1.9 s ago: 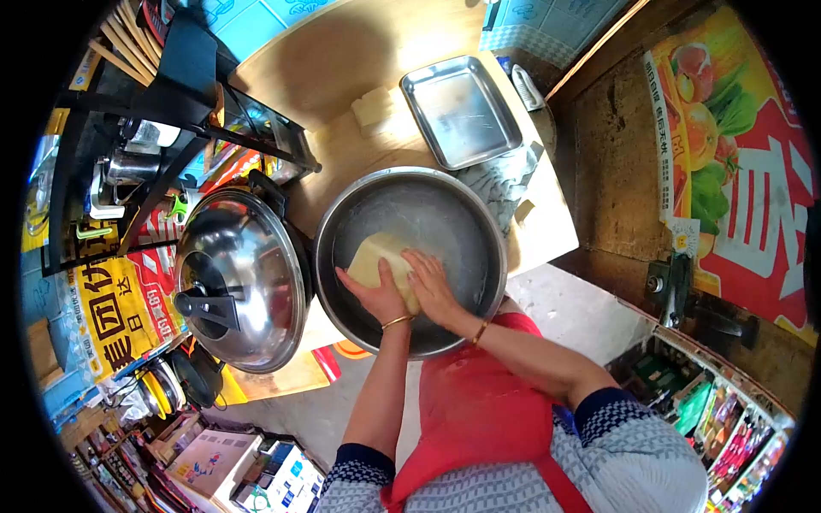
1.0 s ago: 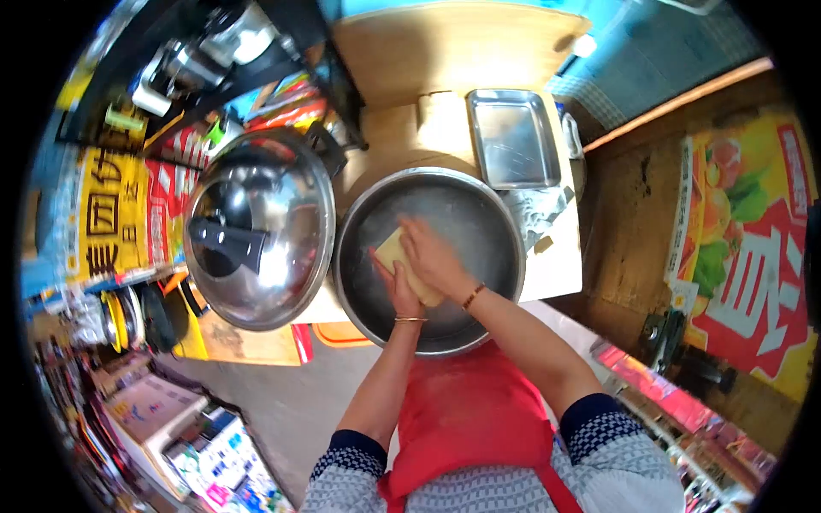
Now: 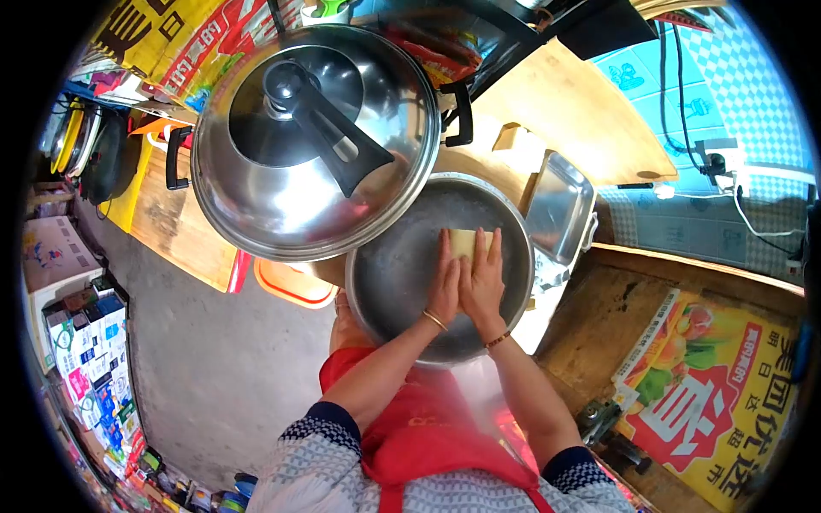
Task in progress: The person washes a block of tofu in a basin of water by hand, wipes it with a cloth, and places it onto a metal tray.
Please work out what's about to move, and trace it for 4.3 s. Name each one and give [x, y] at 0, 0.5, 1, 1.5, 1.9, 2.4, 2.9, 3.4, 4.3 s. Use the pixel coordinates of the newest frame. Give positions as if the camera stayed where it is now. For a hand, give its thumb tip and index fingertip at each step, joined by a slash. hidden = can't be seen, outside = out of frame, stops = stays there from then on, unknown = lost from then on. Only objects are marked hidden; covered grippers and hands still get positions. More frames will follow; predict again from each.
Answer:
large tofu block: [467, 254] [464, 264] [466, 265] [460, 267] [464, 269] [434, 271] [441, 271] [431, 269] [435, 259]
left hand: [452, 257]/[459, 244] [449, 253]/[449, 239] [442, 232]/[449, 220] [462, 225]/[479, 231] [446, 218]/[458, 233] [408, 258]/[407, 255] [411, 251]/[390, 244] [432, 266]/[390, 237] [412, 249]/[415, 244]
right hand: [465, 260]/[482, 232] [462, 258]/[478, 229] [458, 261]/[482, 230] [450, 275]/[489, 230] [463, 260]/[496, 230] [493, 259]/[505, 250] [436, 273]/[446, 244] [489, 251]/[476, 251] [448, 286]/[442, 279]

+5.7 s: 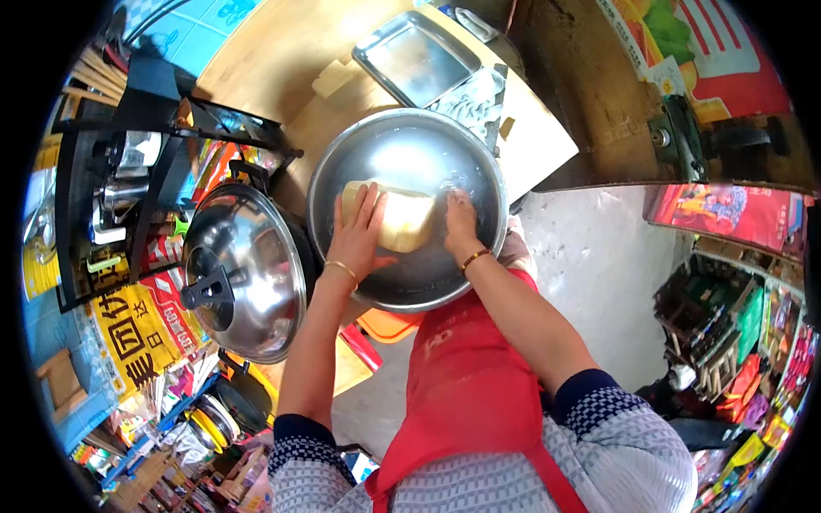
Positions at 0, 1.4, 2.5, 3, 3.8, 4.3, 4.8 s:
large tofu block: [390, 215] [389, 222] [337, 262] [371, 93] [409, 49] stops
small tofu block: [335, 80] [335, 80] [335, 80] [335, 80] [334, 81] [331, 156] [383, 226]
left hand: [387, 241]/[377, 189] [369, 259]/[384, 243] [300, 280]/[301, 250] [319, 89]/[342, 68] [350, 63]/[307, 76] [304, 164]/[308, 153] [394, 239]/[340, 219]
right hand: [447, 194]/[444, 191] [363, 197]/[372, 197] [343, 270]/[336, 209] [374, 72]/[384, 57] [408, 29]/[424, 32] [412, 164]/[400, 148] [400, 189]/[399, 191]

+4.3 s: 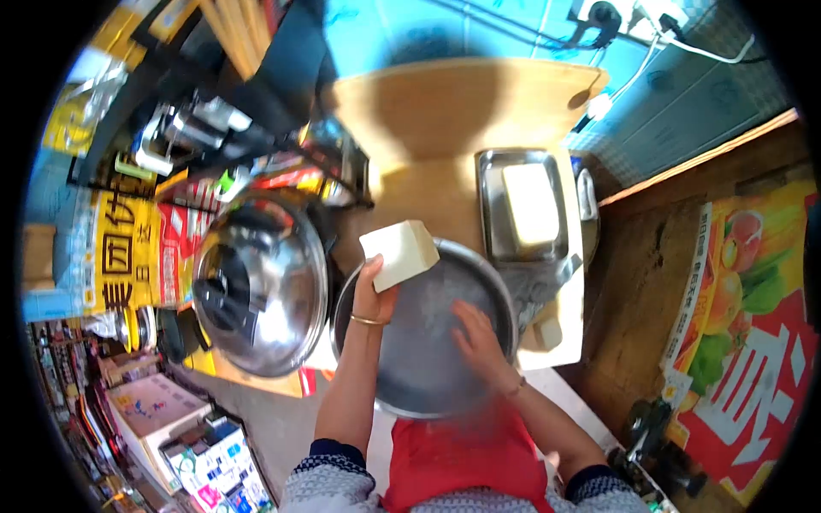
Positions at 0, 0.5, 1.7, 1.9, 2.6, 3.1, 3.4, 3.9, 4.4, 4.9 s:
small tofu block: [400, 253] [396, 332] [405, 331] [409, 331] [395, 326] [400, 328] [400, 329] [395, 325] [405, 322] [404, 321]
left hand: [378, 261]/[386, 243] [403, 352]/[371, 308] [419, 340]/[408, 307] [419, 340]/[409, 307] [412, 362]/[399, 325] [399, 356]/[388, 322] [378, 330]/[374, 320] [379, 327]/[383, 318] [398, 318]/[385, 296] [415, 337]/[398, 303]
right hand: [460, 323]/[460, 303] [435, 325]/[433, 321] [415, 313]/[412, 303] [419, 322]/[416, 308] [402, 316]/[403, 303] [427, 322]/[428, 309] [418, 326]/[414, 326] [391, 326]/[405, 301] [451, 313]/[445, 308] [435, 310]/[435, 297]

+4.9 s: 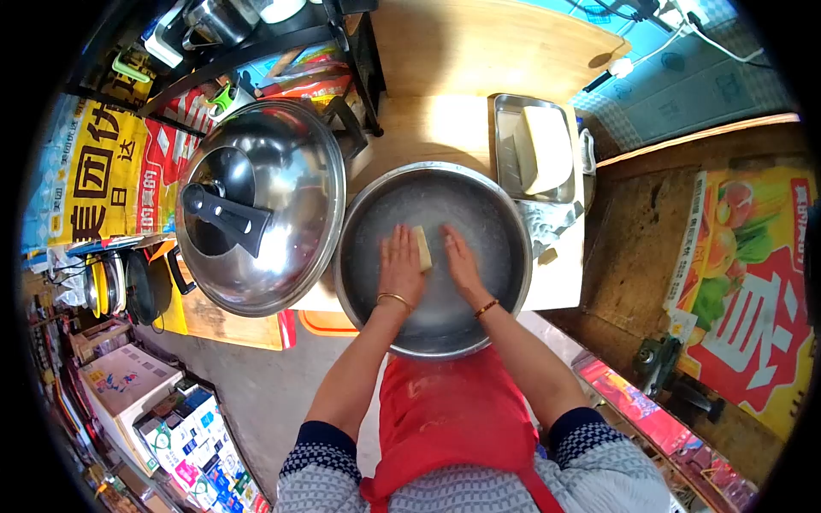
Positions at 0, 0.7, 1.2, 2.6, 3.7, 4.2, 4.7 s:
small tofu block: [414, 250] [409, 244] [424, 250] [429, 251] hidden [439, 278] [433, 281]
left hand: [426, 268]/[411, 230] [420, 260]/[415, 231] [415, 267]/[436, 242] [433, 259]/[392, 237] [432, 270]/[424, 238] [436, 300]/[437, 256] [428, 279]/[409, 259]
right hand: [447, 240]/[445, 228] [425, 235]/[421, 224] [452, 243]/[451, 234] [453, 237]/[452, 224] [428, 254]/[420, 246] [465, 276]/[470, 253] [436, 298]/[444, 253]

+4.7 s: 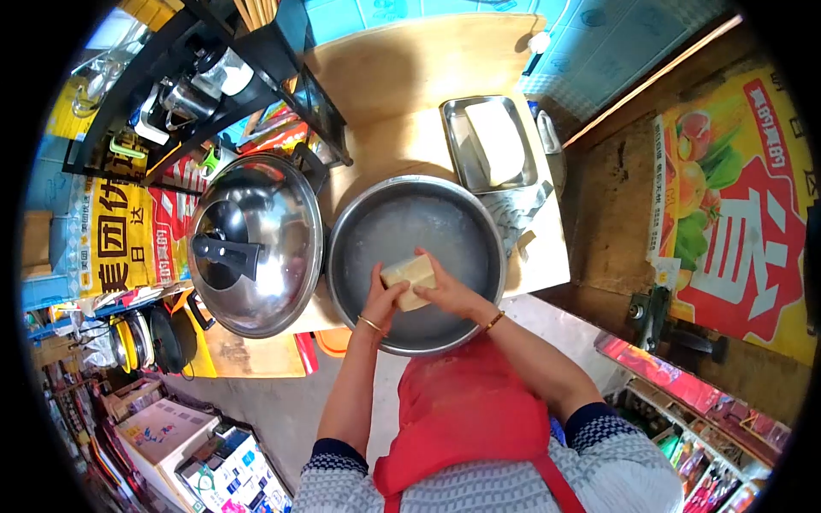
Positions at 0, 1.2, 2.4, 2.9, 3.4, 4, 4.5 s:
small tofu block: [410, 281] [408, 269] [397, 280] [393, 284] [406, 237] [512, 129] [509, 126]
small tofu scrap: hidden hidden [457, 264] [446, 267] [436, 270] [432, 271] [429, 272]
left hand: [403, 278]/[390, 266] [416, 270]/[389, 264] [403, 289]/[370, 252] [387, 290]/[362, 271] [376, 241]/[391, 224] [516, 121]/[488, 98] [400, 202]/[398, 197]
right hand: [414, 294]/[417, 254] [411, 269]/[418, 261] [455, 271]/[457, 253] [437, 273]/[428, 260] [427, 261]/[423, 257] [426, 277]/[422, 260] [422, 257]/[425, 260]

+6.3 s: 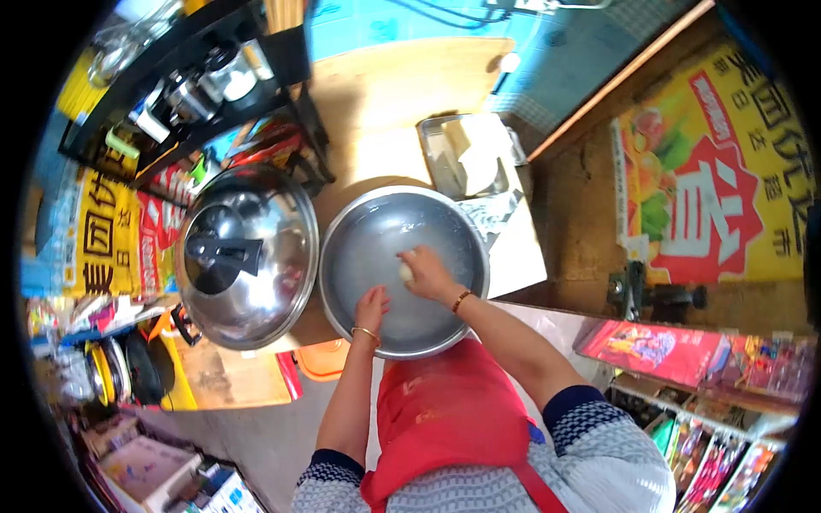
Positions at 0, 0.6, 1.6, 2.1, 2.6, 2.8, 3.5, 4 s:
grey cloth: [489, 215] [489, 215] [383, 276] [366, 270] [375, 285] [376, 284] [388, 289] [386, 285]
small tofu scrap: [407, 272] [507, 249] stops
left hand: [379, 288]/[382, 288] [390, 287]/[387, 286] [358, 284]/[348, 280] [380, 282]/[357, 278] [363, 267]/[383, 262] [367, 274]/[382, 275] [378, 269]/[377, 269] [354, 275]/[361, 281]
right hand: [403, 274]/[401, 255] [498, 263]/[513, 239] [417, 268]/[412, 241] [403, 291]/[391, 271] [372, 302]/[368, 294] [382, 280]/[381, 272] [387, 288]/[383, 277] [408, 270]/[412, 257]

